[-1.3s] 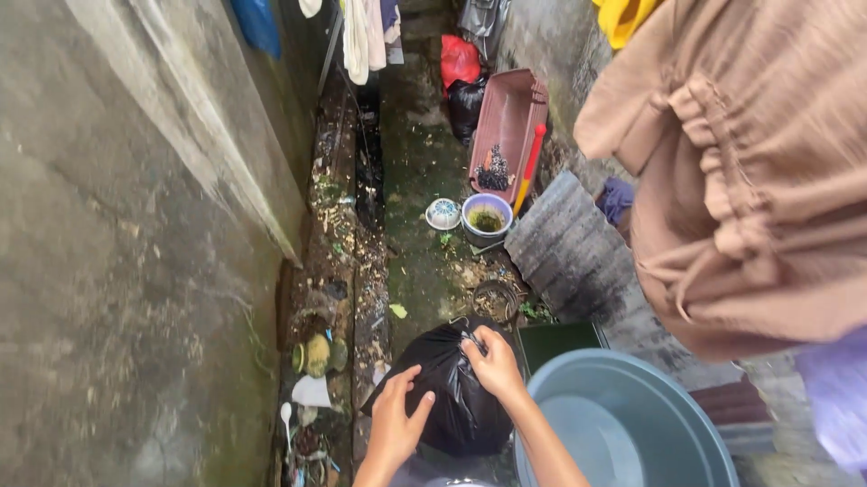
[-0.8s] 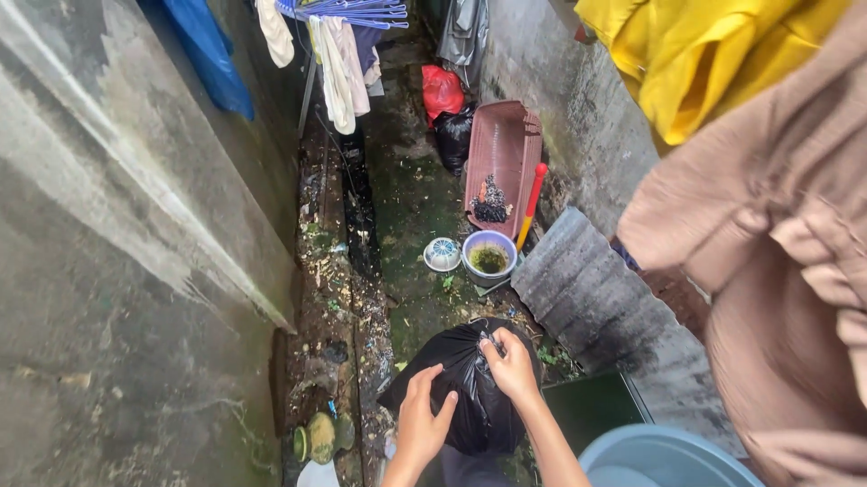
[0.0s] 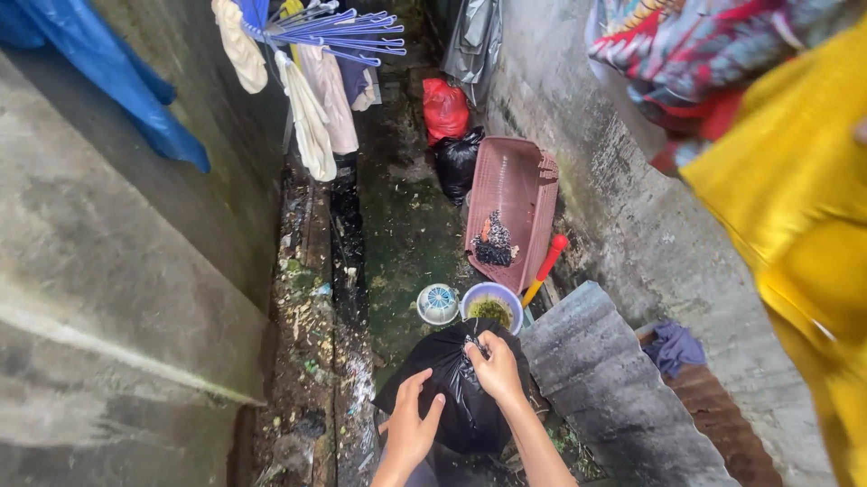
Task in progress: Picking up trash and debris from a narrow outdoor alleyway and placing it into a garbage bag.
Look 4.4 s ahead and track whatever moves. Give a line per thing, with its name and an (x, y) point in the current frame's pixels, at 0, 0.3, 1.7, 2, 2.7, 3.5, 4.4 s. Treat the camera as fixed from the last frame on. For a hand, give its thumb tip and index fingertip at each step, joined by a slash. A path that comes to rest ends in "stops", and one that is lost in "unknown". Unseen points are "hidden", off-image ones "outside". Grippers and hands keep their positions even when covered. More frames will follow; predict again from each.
tied black garbage bag: (461, 387) (444, 317) (464, 156) (467, 129) (447, 120) (447, 140) (446, 177)
left hand: (439, 395)/(430, 371) (421, 320)/(420, 304) (451, 142)/(455, 138) (457, 115)/(463, 115) (439, 107)/(441, 108) (438, 130)/(437, 135) (447, 178)/(444, 181)
right hand: (470, 345)/(486, 353) (458, 287)/(472, 296) (485, 149)/(483, 153) (489, 128)/(486, 134) (460, 122)/(461, 129) (449, 143)/(449, 150) (449, 184)/(455, 183)

